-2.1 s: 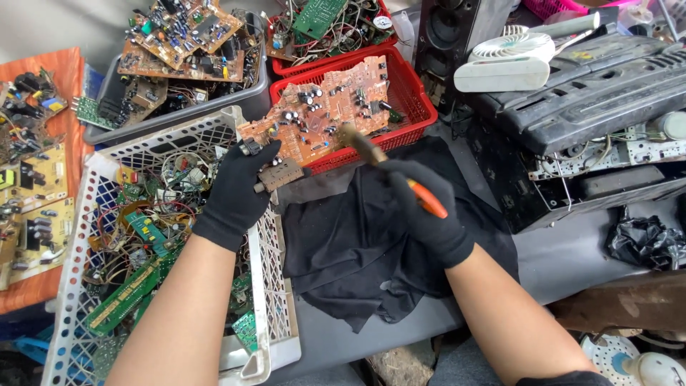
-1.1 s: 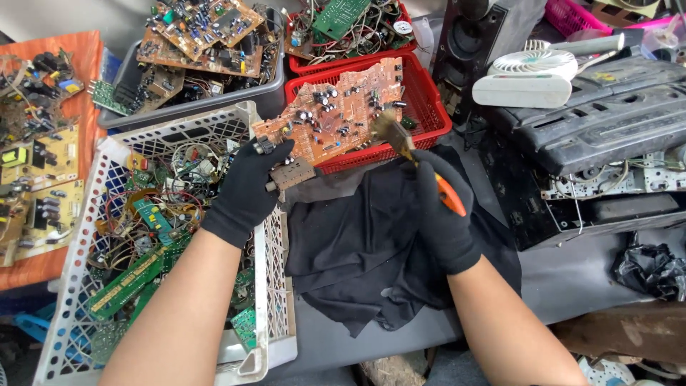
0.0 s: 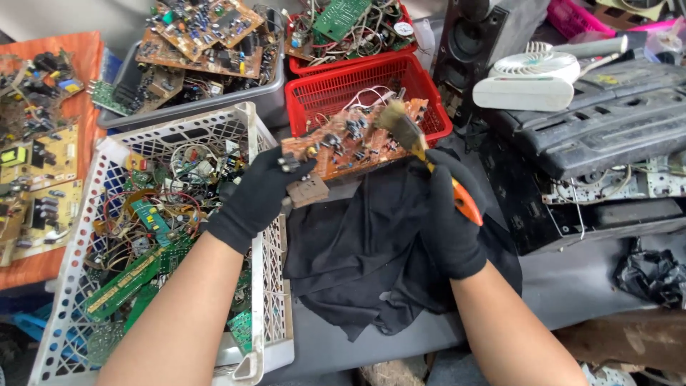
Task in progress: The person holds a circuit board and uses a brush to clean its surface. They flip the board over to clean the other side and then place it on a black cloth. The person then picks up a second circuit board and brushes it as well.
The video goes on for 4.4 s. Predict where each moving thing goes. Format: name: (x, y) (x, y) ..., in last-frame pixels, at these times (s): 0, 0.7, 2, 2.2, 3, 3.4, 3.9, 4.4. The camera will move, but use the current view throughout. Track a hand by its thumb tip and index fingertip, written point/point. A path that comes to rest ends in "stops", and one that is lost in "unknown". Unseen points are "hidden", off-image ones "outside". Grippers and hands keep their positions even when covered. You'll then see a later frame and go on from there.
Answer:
broken brown and green circuit board: (354, 140) (346, 130) (379, 167) (382, 173) (372, 173) (339, 127) (348, 157) (342, 157)
paintbrush with orange handle: (431, 164) (436, 159) hidden hidden hidden (460, 161) (412, 177) (381, 192)
left hand: (291, 175)/(309, 157) (307, 190)/(328, 160) (296, 185)/(308, 133) (298, 183)/(320, 158) (295, 211)/(315, 162) (292, 187)/(294, 138) (291, 157)/(303, 143) (274, 124)/(310, 151)
right hand: (426, 172)/(423, 159) (442, 162)/(441, 151) (464, 164)/(459, 151) (459, 175)/(460, 163) (454, 154)/(444, 136) (491, 167)/(461, 148) (409, 185)/(408, 176) (399, 178)/(399, 169)

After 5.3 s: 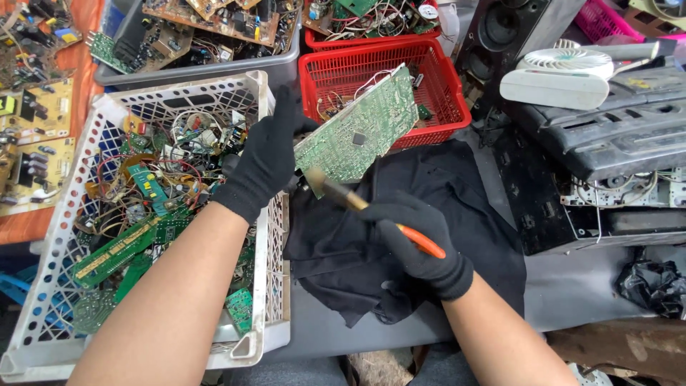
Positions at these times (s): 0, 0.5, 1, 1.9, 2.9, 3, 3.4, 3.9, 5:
broken brown and green circuit board: (360, 131) (358, 130) (355, 122) (365, 132) (371, 125) (370, 119) (373, 131) (380, 134) (377, 121)
paintbrush with orange handle: (373, 213) (390, 202) (440, 163) (462, 155) (405, 173) (372, 203) (376, 204) (416, 178) (457, 160)
left hand: (288, 100)/(320, 117) (294, 129)/(291, 80) (268, 79)/(316, 103) (273, 77)/(320, 118) (288, 98)/(331, 119) (284, 97)/(328, 117) (290, 99)/(333, 122) (285, 95)/(333, 124) (259, 83)/(325, 117)
right hand: (373, 215)/(370, 206) (391, 182)/(396, 177) (442, 159)/(434, 154) (447, 161)/(443, 161) (406, 177)/(409, 170) (373, 197)/(376, 194) (386, 198)/(384, 189) (420, 178)/(416, 166) (451, 159)/(458, 151)

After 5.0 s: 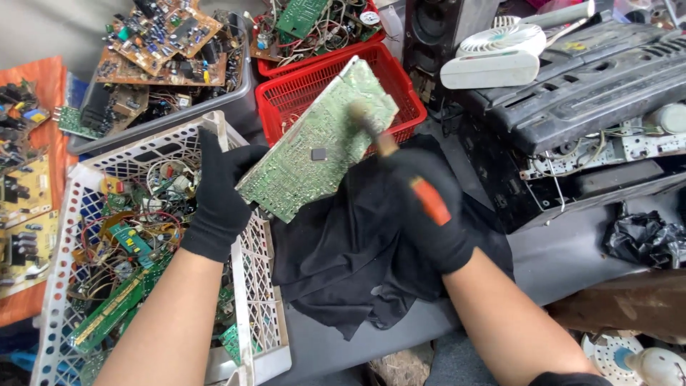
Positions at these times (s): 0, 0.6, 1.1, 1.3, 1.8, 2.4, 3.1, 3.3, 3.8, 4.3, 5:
broken brown and green circuit board: (322, 142) (312, 135) (314, 137) (312, 135) (314, 138) (320, 154) (321, 157) (321, 154) (318, 155) (325, 154) (327, 154)
paintbrush with orange handle: (399, 164) (354, 215) (356, 217) (410, 153) (393, 166) (341, 223) (388, 169) (362, 195) (356, 186) (365, 184) (420, 142)
left hand: (198, 134)/(273, 148) (186, 134)/(264, 148) (190, 135)/(265, 150) (194, 134)/(268, 148) (202, 130)/(270, 148) (230, 139)/(281, 152) (242, 151)/(281, 147) (234, 139)/(285, 155) (232, 139)/(281, 157) (234, 140)/(286, 160) (228, 131)/(283, 152)
right hand: (393, 164)/(398, 155) (395, 165)/(393, 165) (372, 201)/(363, 188) (352, 227)/(346, 216) (381, 168)/(378, 172) (336, 232)/(333, 218) (376, 163)/(376, 158) (362, 184)/(363, 172) (356, 180)/(362, 166) (353, 193)/(357, 178) (401, 139)/(410, 134)

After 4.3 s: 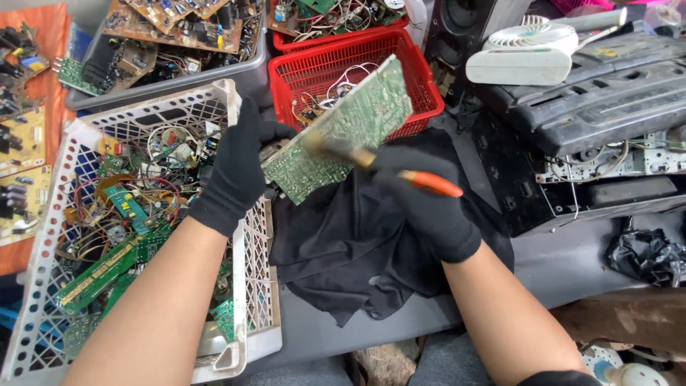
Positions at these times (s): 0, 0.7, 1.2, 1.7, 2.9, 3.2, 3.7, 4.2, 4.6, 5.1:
broken brown and green circuit board: (342, 131) (343, 131) (337, 124) (336, 120) (329, 106) (333, 109) (333, 112) (347, 125) (342, 118) (349, 122)
paintbrush with orange handle: (382, 166) (444, 128) (443, 123) (430, 132) (371, 192) (451, 127) (434, 139) (398, 170) (395, 163) (405, 155)
left hand: (249, 104)/(300, 133) (242, 95)/(296, 124) (231, 92)/(290, 121) (231, 87)/(288, 116) (217, 86)/(282, 113) (218, 87)/(285, 116) (223, 89)/(286, 117) (248, 102)/(300, 123) (251, 102)/(305, 118) (273, 106)/(308, 120)
right hand: (368, 174)/(374, 159) (424, 123)/(434, 119) (426, 127)/(434, 119) (422, 128)/(434, 119) (366, 200)/(367, 181) (425, 132)/(440, 119) (409, 139)/(419, 128) (380, 169)/(385, 166) (380, 174)/(387, 162) (377, 167)/(377, 156)

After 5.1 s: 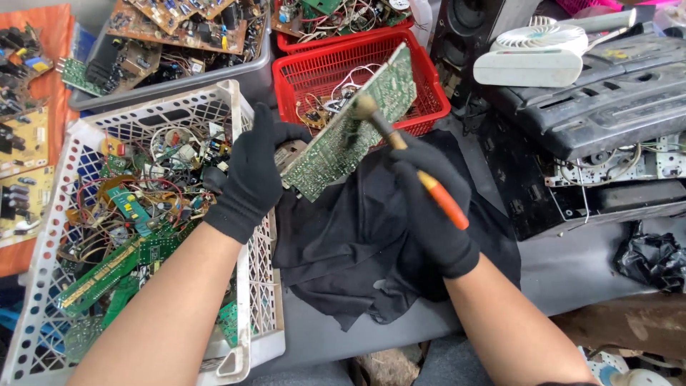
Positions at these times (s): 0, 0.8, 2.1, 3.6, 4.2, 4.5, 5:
broken brown and green circuit board: (353, 125) (364, 128) (366, 129) (346, 102) (350, 107) stops
paintbrush with orange handle: (411, 160) (417, 168) (406, 181) (442, 151) (452, 146) (426, 163) (458, 141)
left hand: (276, 110)/(311, 124) (284, 121)/(309, 127) (268, 104)/(311, 129) (239, 96)/(293, 120) (246, 98)/(295, 123) (248, 98)/(301, 126) (251, 97)/(299, 123)
right hand: (382, 172)/(382, 161) (388, 184)/(390, 197) (396, 181)/(403, 172) (427, 146)/(435, 140) (443, 139)/(448, 139) (418, 151)/(425, 153) (444, 138)/(439, 139)

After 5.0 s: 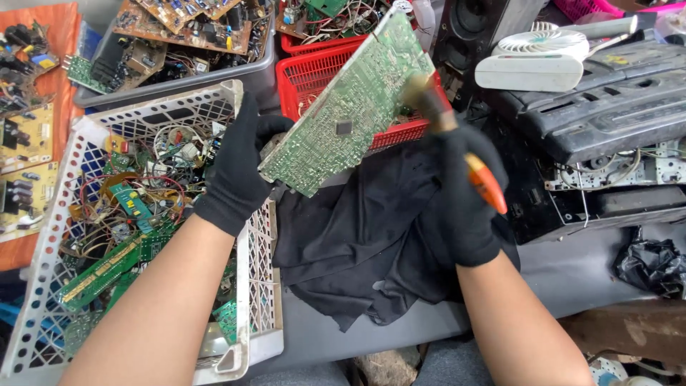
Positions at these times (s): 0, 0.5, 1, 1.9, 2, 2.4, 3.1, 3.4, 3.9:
broken brown and green circuit board: (349, 108) (357, 123) (362, 135) (359, 126) (359, 123) (348, 111) (336, 100) (339, 103) (335, 96)
paintbrush with orange handle: (456, 143) (452, 148) (480, 132) (397, 179) (364, 206) (362, 206) (372, 198) (418, 156) (418, 158)
left hand: (252, 96)/(299, 123) (277, 115)/(298, 121) (277, 106)/(311, 133) (275, 108)/(314, 129) (269, 106)/(310, 133) (257, 95)/(300, 118) (242, 87)/(296, 119) (248, 92)/(293, 114) (239, 85)/(285, 102)
right hand: (441, 139)/(437, 141) (447, 144)/(444, 143) (469, 134)/(469, 134) (375, 192)/(374, 183) (377, 190)/(375, 182) (345, 216)/(344, 207) (364, 202)/(363, 180) (405, 158)/(398, 155) (400, 162)/(405, 156)

